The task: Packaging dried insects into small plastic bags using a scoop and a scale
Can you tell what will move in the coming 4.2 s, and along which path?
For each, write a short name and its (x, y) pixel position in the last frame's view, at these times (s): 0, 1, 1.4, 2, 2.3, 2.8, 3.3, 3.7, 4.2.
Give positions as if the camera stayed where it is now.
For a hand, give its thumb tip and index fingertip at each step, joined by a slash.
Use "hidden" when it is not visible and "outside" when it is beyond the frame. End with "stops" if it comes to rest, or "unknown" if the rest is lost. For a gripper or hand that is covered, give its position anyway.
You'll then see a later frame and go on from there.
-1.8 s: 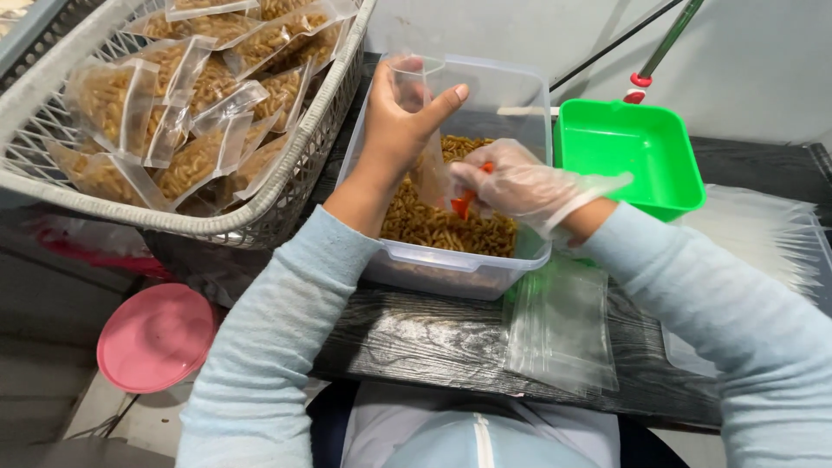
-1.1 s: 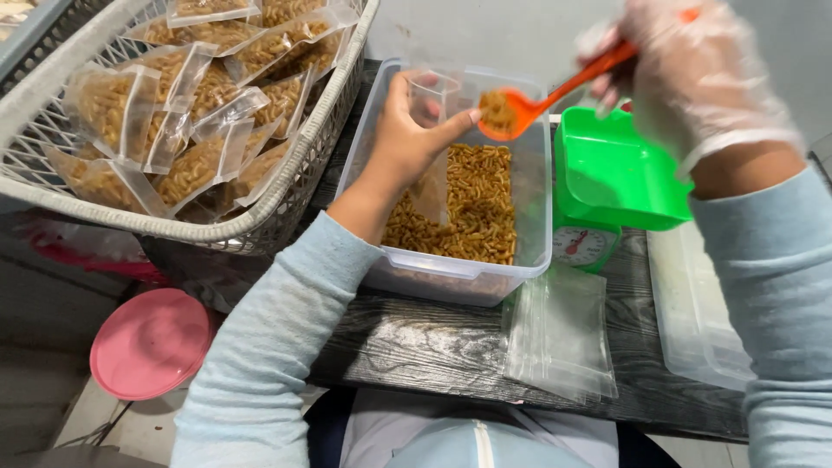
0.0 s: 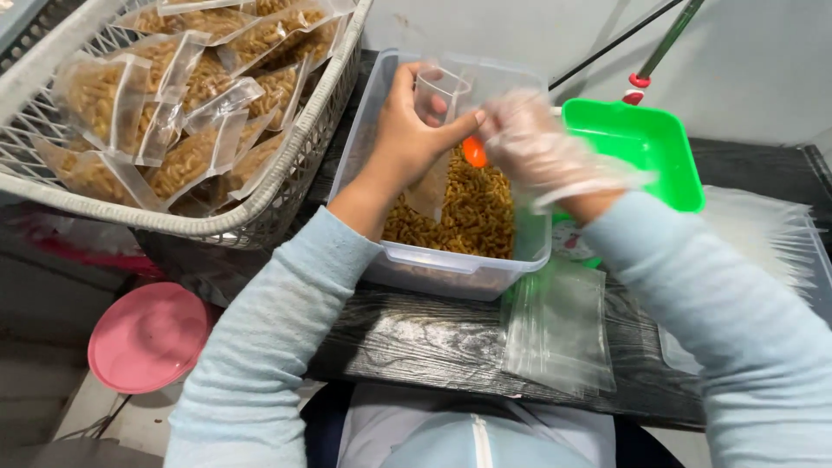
orange plastic scoop: (476, 152) (506, 149) (548, 32) (493, 50) (488, 138) (470, 192) (501, 165) (550, 62) (484, 71)
small clear zip bag: (433, 149) (436, 146) (445, 148) (441, 148) (438, 145) (440, 134) (437, 140) (443, 148) (442, 148)
left hand: (479, 117)/(442, 79) (481, 115)/(441, 77) (493, 134)/(455, 89) (490, 135)/(451, 88) (489, 128)/(447, 83) (486, 118)/(446, 79) (485, 120)/(443, 80) (493, 139)/(454, 91) (492, 143)/(453, 89)
right hand: (474, 116)/(482, 130) (538, 87)/(527, 109) outside (538, 131)/(517, 98) (507, 114)/(496, 120) (468, 204)/(447, 211) (537, 106)/(529, 111) outside/(656, 3) (498, 153)/(482, 119)

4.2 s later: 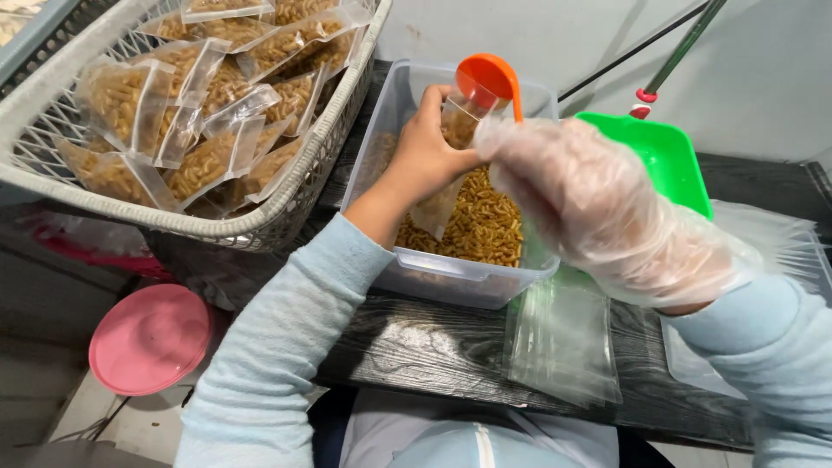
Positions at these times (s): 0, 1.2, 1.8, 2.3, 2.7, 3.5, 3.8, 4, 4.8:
orange plastic scoop: (499, 83) (498, 211) (571, 50) (506, 64) (533, 117) (484, 242) (487, 244) (490, 245) (473, 250)
small clear zip bag: (451, 156) (450, 146) (451, 149) (451, 147) (450, 142) (451, 131) (443, 126) (444, 121) (679, 83)
left hand: (500, 152)/(463, 99) (496, 134)/(454, 91) (500, 141)/(458, 94) (499, 147)/(458, 93) (500, 138)/(457, 87) (495, 127)/(448, 77) (492, 112)/(443, 71) (493, 95)/(442, 56) (767, 70)/(737, 38)
right hand: (510, 162)/(496, 129) (515, 140)/(512, 156) outside (512, 146)/(506, 115) (567, 116)/(555, 119) (487, 235)/(471, 222) (488, 232)/(472, 221) (486, 231)/(472, 222) (480, 227)/(480, 218)

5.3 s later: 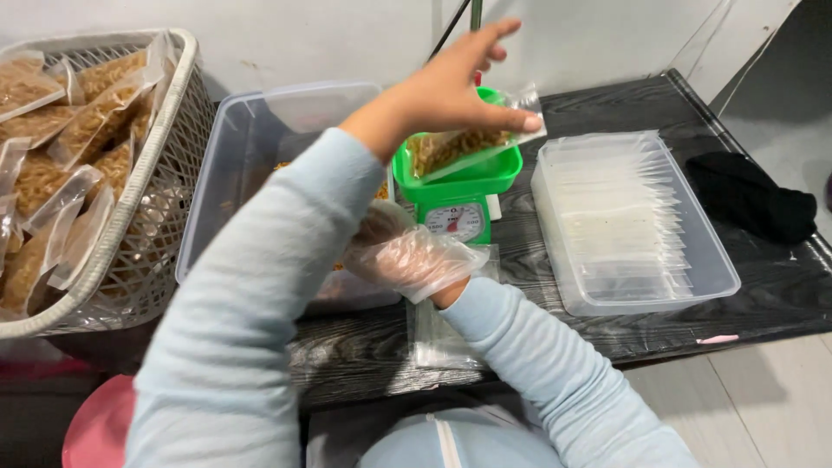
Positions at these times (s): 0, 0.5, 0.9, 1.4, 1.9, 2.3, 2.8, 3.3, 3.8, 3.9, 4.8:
orange plastic scoop: hidden hidden hidden (340, 247) (347, 256) (342, 251) (335, 245) (331, 158) (240, 120) (241, 181) (314, 252)
small clear zip bag: (471, 140) (472, 137) (472, 137) (472, 137) (484, 137) (495, 135) (358, 82) (218, 158) (280, 192) (273, 199) (292, 84)
left hand: (528, 128)/(513, 26) (344, 177)/(315, 95) (309, 230)/(278, 178) (332, 211)/(304, 159) (495, 160)/(474, 65) (499, 174)/(493, 105) (366, 25)/(341, 30) (216, 122)/(199, 91) (303, 180)/(280, 140) (302, 180)/(276, 142) (257, 3)/(254, 14)
right hand: (344, 242)/(343, 244) (326, 239)/(318, 238) (311, 260)/(318, 246) (322, 181)/(328, 206) (364, 188)/(365, 192) (350, 191)/(352, 196) (349, 183)/(335, 181) (336, 37)/(352, 64) (221, 55)/(247, 81) (193, 165)/(185, 150) (314, 230)/(297, 219)

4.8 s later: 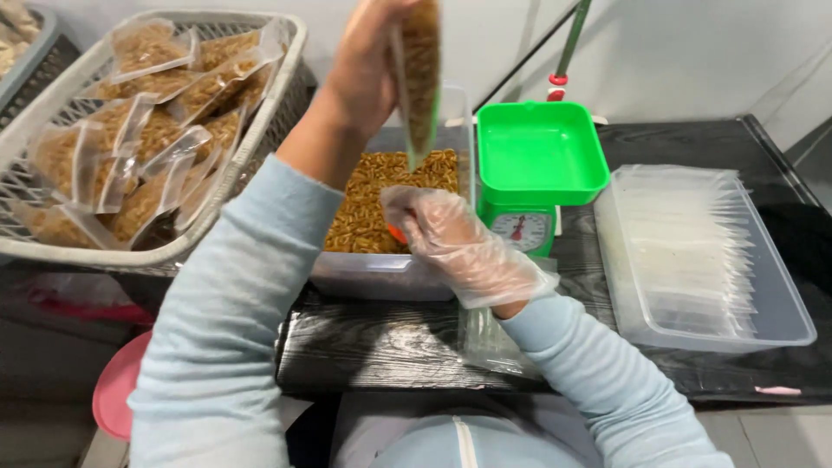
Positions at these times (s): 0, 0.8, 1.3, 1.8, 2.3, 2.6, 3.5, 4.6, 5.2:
orange plastic scoop: (397, 234) hidden hidden (412, 247) stops
small clear zip bag: (419, 75) (555, 157) (571, 150) (571, 150) (559, 156) (564, 151) (452, 347) (399, 341) (395, 344)
left hand: outside/(400, 9) (619, 157)/(606, 71) (417, 218)/(403, 150) (397, 217)/(386, 179) (400, 222)/(388, 186) (402, 222)/(389, 188) (401, 355)/(394, 296) (406, 342)/(403, 338) (399, 338)/(401, 341)
right hand: (399, 214)/(385, 201) (411, 210)/(397, 199) (383, 240)/(383, 247) (461, 219)/(458, 179) (626, 128)/(613, 147) (622, 120)/(622, 149) (472, 335)/(467, 338) (408, 348)/(408, 321) (410, 340)/(408, 329)

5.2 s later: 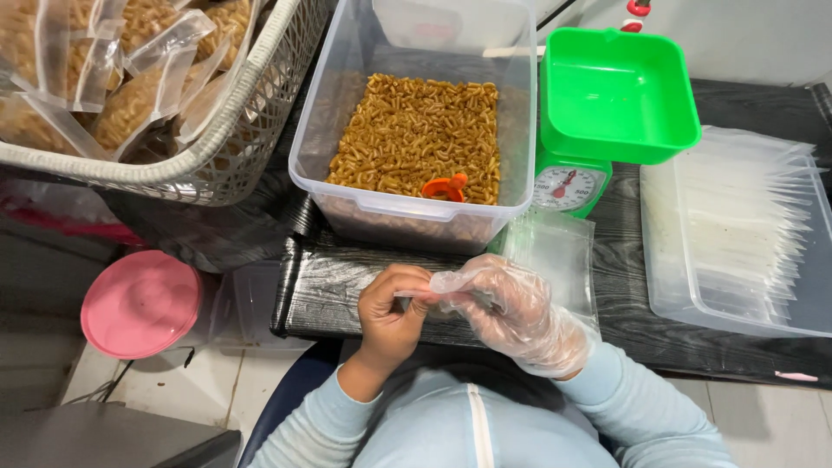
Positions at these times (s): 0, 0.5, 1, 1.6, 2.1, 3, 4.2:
small clear zip bag: (433, 298) (428, 292) (429, 296) (425, 296) (395, 330) outside hidden
left hand: (434, 290)/(433, 293) (435, 286)/(433, 286) (436, 288)/(434, 291) (439, 291)/(434, 282) (436, 359)/(438, 300) (420, 314)/(418, 285) (433, 301)/(431, 284)
right hand: (451, 295)/(450, 283) (448, 288)/(451, 277) (451, 294)/(450, 283) (452, 301)/(452, 291) (377, 317)/(419, 322) (215, 36)/outside (553, 329)/(541, 278)

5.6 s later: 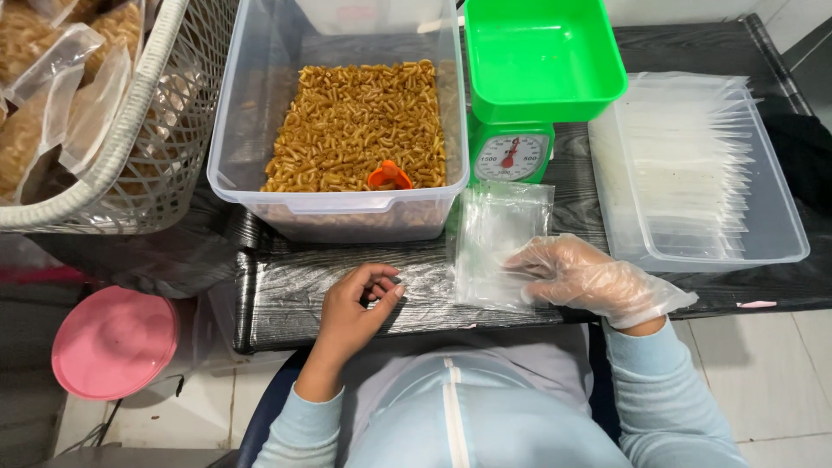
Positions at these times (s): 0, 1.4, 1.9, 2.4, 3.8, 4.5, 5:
small clear zip bag: (502, 250) (509, 284) (487, 304) (474, 294) (460, 285) (463, 297) (428, 287)
left hand: (399, 292)/(394, 275) (515, 328)/(498, 285) (501, 324)/(486, 273) (485, 330)/(471, 249) (453, 316)/(447, 244) (477, 343)/(465, 247) (486, 317)/(474, 249)
right hand: (519, 301)/(506, 268) (512, 328)/(508, 312) (520, 299)/(530, 294) (495, 323)/(503, 324) (497, 321)/(469, 276) (482, 331)/(459, 299) (478, 304)/(454, 300)

